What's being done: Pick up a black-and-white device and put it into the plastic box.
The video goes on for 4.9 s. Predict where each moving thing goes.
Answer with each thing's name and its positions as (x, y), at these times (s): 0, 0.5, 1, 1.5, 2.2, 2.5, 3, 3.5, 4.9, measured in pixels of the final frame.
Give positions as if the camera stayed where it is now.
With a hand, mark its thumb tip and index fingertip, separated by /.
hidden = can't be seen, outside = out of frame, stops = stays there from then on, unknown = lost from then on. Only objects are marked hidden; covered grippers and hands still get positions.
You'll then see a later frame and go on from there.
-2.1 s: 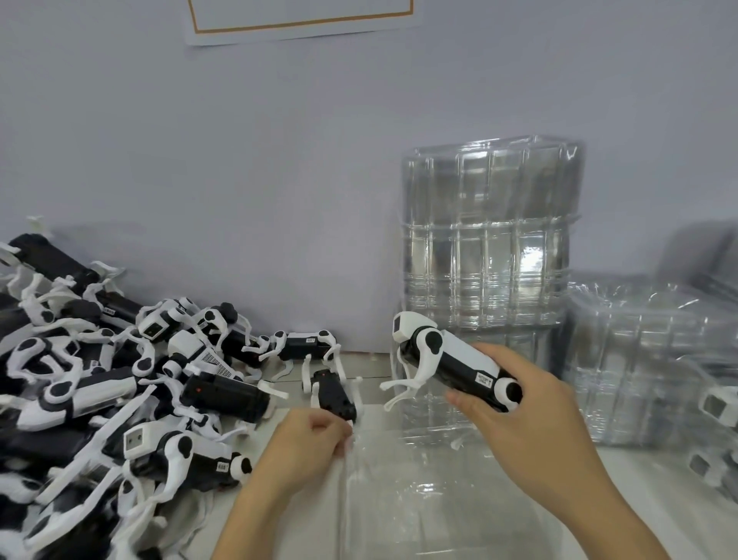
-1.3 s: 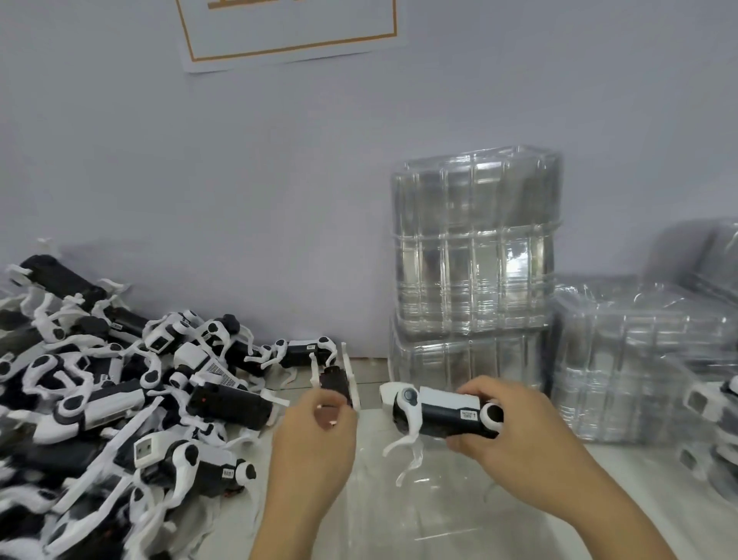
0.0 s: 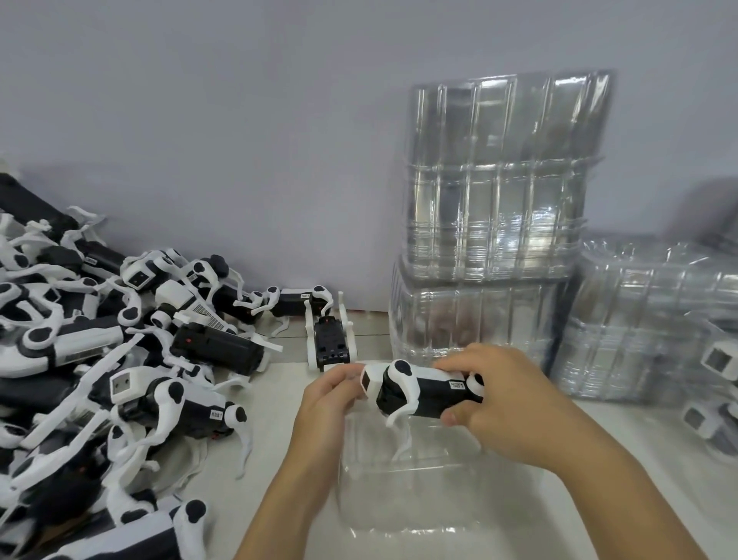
black-and-white robot dog toy: (423, 390) (419, 400) (418, 400) (416, 402) (412, 416) (412, 417) (413, 416) (411, 417) (448, 414)
clear plastic tray: (427, 462) (426, 461) (429, 461) (427, 461) (428, 459) (428, 459) (431, 459) (431, 458) (442, 463)
left hand: (364, 393)/(378, 378) (358, 368)/(378, 374) (369, 364)/(383, 365) (373, 373)/(383, 365) (377, 409)/(388, 381) (369, 412)/(388, 379) (371, 408)/(387, 381) (368, 407)/(386, 375) (468, 400)/(477, 388)
right hand: (438, 416)/(430, 393) (431, 414)/(416, 382) (404, 413)/(411, 392) (402, 405)/(387, 380) (398, 412)/(385, 406) (399, 412)/(391, 415) (374, 412)/(371, 387) (374, 435)/(372, 390) (477, 394)/(483, 380)

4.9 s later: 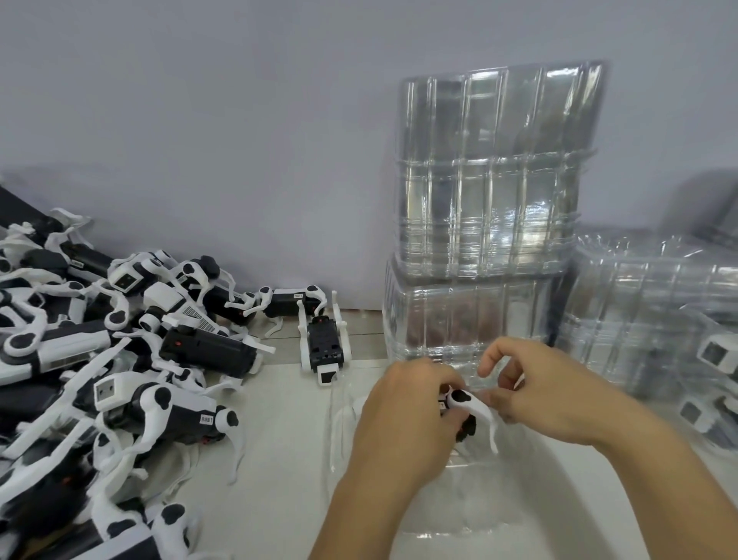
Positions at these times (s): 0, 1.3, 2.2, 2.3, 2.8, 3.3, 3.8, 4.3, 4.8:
black-and-white robot dog toy: (444, 413) (449, 410) (416, 417) (417, 415) (420, 414) (417, 415) (408, 415) (419, 415) (422, 414)
clear plastic tray: (438, 464) (439, 463) (421, 458) (420, 457) (428, 459) (427, 459) (423, 460) (425, 459) (430, 459)
left hand: (464, 399)/(473, 387) (508, 411)/(468, 386) (401, 366)/(395, 361) (393, 360)/(393, 358) (390, 360)/(401, 361) (358, 362)/(374, 353) (357, 362)/(375, 355) (371, 366)/(393, 360) (423, 401)/(420, 389)
right hand: (473, 392)/(479, 378) (486, 398)/(481, 381) (445, 395)/(450, 386) (435, 405)/(441, 391) (449, 414)/(440, 393) (435, 410)/(436, 385) (370, 431)/(359, 390) (429, 387)/(415, 375) (428, 413)/(421, 386)

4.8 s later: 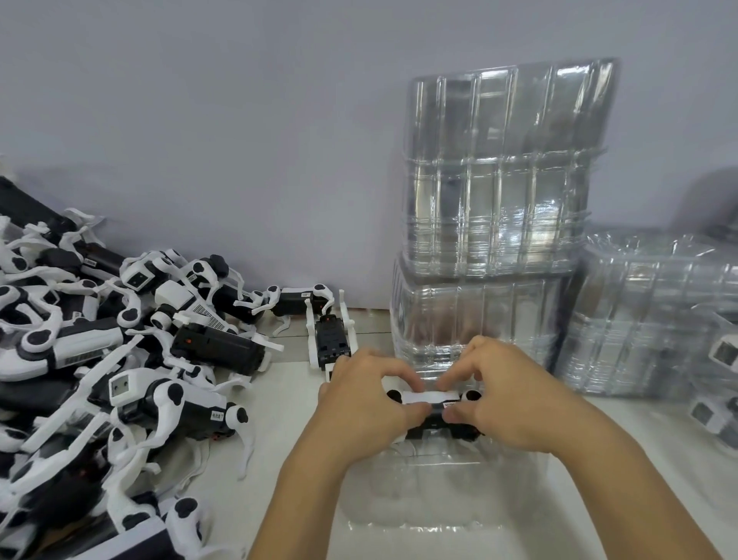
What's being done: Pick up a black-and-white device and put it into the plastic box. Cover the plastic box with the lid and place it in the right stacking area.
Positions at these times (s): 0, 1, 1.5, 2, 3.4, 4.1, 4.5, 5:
black-and-white robot dog toy: (430, 412) (428, 413) (424, 416) (415, 414) (444, 413) (447, 414) (437, 413) (434, 413)
left hand: (431, 400)/(429, 388) (408, 378)/(409, 385) (388, 350)/(386, 358) (378, 357)/(387, 367) (450, 393)/(410, 345) (457, 426)/(405, 370) (483, 429)/(446, 354) (474, 488)/(463, 393)
right hand: (436, 411)/(429, 385) (447, 414)/(434, 386) (402, 398)/(401, 375) (376, 427)/(369, 398) (475, 391)/(480, 378) (463, 380)/(476, 384) (465, 373)/(479, 384) (474, 356)/(477, 375)

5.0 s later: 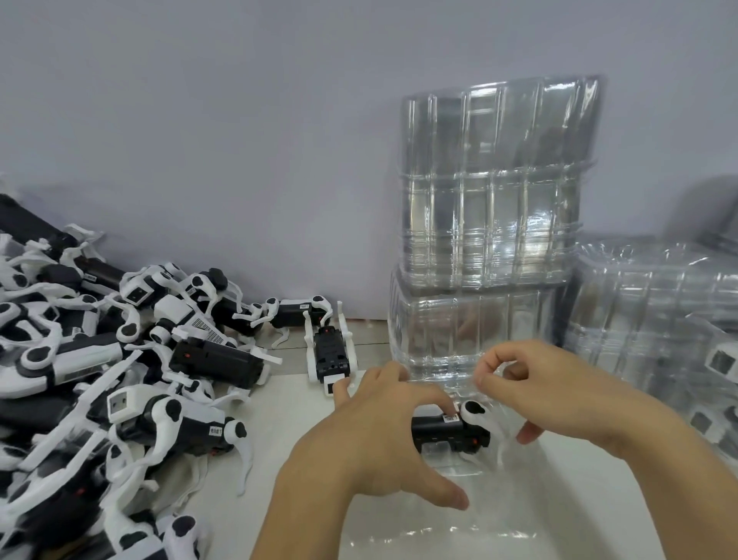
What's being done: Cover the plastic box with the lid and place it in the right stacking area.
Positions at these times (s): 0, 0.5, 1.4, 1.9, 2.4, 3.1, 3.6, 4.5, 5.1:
black-and-white robot dog toy: (431, 426) (406, 336) (337, 250) (340, 250) (367, 261) (393, 277) (394, 263) (394, 298) (478, 319)
clear plastic tray: (438, 462) (444, 344) (316, 264) (318, 263) (339, 270) (374, 290) (379, 280) (388, 329) (499, 354)
left hand: (472, 502)/(460, 405) (427, 408)/(424, 325) (270, 276)/(331, 279) (272, 281)/(342, 279) (293, 282)/(360, 280) (338, 290)/(386, 287) (342, 276)/(387, 271) (370, 306)/(392, 302) (507, 432)/(470, 299)
right hand: (470, 368)/(473, 386) (534, 261)/(520, 274) (367, 320)/(363, 295) (371, 316)/(364, 292) (401, 305)/(394, 317) (426, 280)/(423, 226) (415, 288)/(423, 231) (510, 243)/(492, 231) (497, 279)/(516, 236)

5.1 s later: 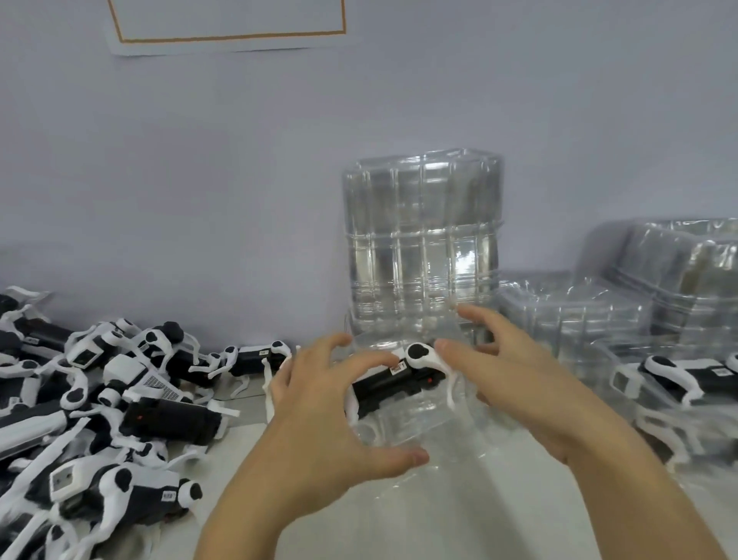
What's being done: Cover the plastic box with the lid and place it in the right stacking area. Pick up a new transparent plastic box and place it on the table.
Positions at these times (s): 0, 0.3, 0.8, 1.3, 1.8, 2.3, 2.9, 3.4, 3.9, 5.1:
black-and-white robot dog toy: (395, 379) (429, 362) (489, 357) (629, 299) (694, 329) (661, 333) (687, 334) stops
clear plastic tray: (415, 406) (450, 396) (534, 393) (690, 324) (708, 340) (685, 338) (674, 340) stops
nested stack of clear plastic trays: (423, 194) (423, 194) (423, 194) (423, 194) (423, 194) (423, 194) (423, 194) (434, 185) (425, 126) (354, 238)
left hand: (437, 471)/(406, 349) (397, 337)/(356, 296) (477, 354)/(472, 343) (611, 280)/(618, 291) (665, 281)/(650, 300) (653, 261)/(609, 308) (607, 256)/(577, 302) (470, 230)/(436, 156) (450, 168)/(425, 126) (391, 307)/(334, 280)
right hand: (426, 330)/(445, 288) (492, 318)/(497, 281) (616, 298)/(614, 264) outside outside outside outside/(713, 278) (574, 289)/(551, 272) (517, 314)/(497, 304) (398, 319)/(384, 313)

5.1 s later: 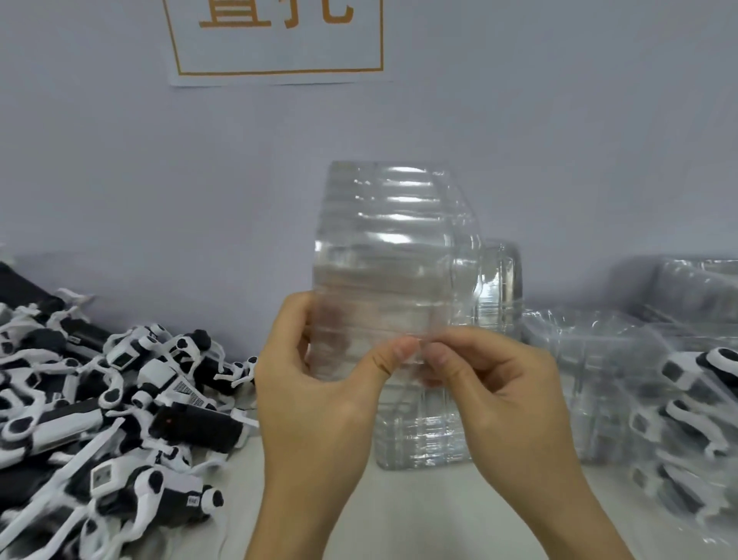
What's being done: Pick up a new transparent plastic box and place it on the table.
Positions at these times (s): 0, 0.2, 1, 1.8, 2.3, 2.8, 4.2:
nested stack of clear plastic trays: (390, 271) (379, 281) (389, 319) (372, 309) (310, 291) (322, 214) (465, 242)
clear plastic tray: hidden hidden hidden hidden (426, 344) (562, 352) (518, 384)
left hand: (422, 339)/(369, 309) (418, 336)/(367, 306) (439, 381)/(340, 264) (399, 368)/(319, 251) (356, 332)/(244, 246) (370, 251)/(271, 177) (474, 251)/(469, 205)
right hand: (424, 347)/(412, 342) (435, 349)/(402, 345) (428, 358)/(398, 348) (414, 357)/(403, 338) (467, 327)/(451, 319) (614, 330)/(603, 319) (553, 337)/(535, 344)

